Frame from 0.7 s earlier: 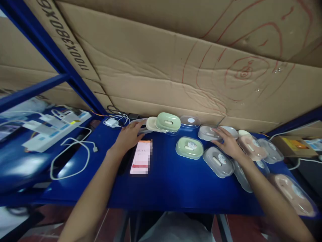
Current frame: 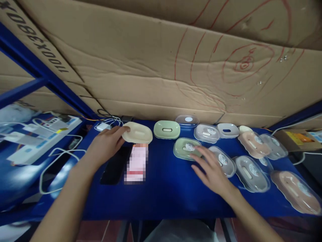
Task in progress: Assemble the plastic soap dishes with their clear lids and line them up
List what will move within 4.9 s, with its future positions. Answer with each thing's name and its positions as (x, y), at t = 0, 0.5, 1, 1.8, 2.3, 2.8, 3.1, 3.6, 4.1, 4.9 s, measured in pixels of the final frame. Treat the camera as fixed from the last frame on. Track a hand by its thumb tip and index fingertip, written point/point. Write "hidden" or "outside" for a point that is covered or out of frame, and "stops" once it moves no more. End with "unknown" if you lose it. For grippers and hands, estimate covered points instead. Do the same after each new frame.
grey slotted soap dish tray: (143, 145) (161, 171) (180, 180) (190, 182) (189, 182) (178, 176) (180, 177) (180, 179) (184, 179) (162, 163)
cream soap dish base: (137, 133) (181, 181) (198, 181) hidden hidden hidden hidden hidden hidden hidden
clear lid with round sticker: (187, 120) (187, 120) (187, 120) (187, 120) (187, 120) (185, 122) (203, 159) (182, 177) (184, 177) (161, 161)
left hand: (125, 135)/(129, 130) (159, 187)/(166, 183) (179, 198)/(190, 197) (181, 199)/(190, 193) (180, 198)/(188, 192) (174, 190)/(177, 187) (174, 189)/(169, 168) (175, 193)/(170, 166) (174, 194)/(176, 168) (159, 174)/(151, 155)
right hand: (195, 166)/(190, 155) (192, 198)/(185, 191) (199, 197)/(199, 182) (203, 199)/(199, 188) (210, 180)/(201, 168) (194, 125)/(193, 121) (201, 164)/(199, 165) (192, 190)/(184, 179) (194, 191)/(188, 184) (201, 186)/(197, 174)

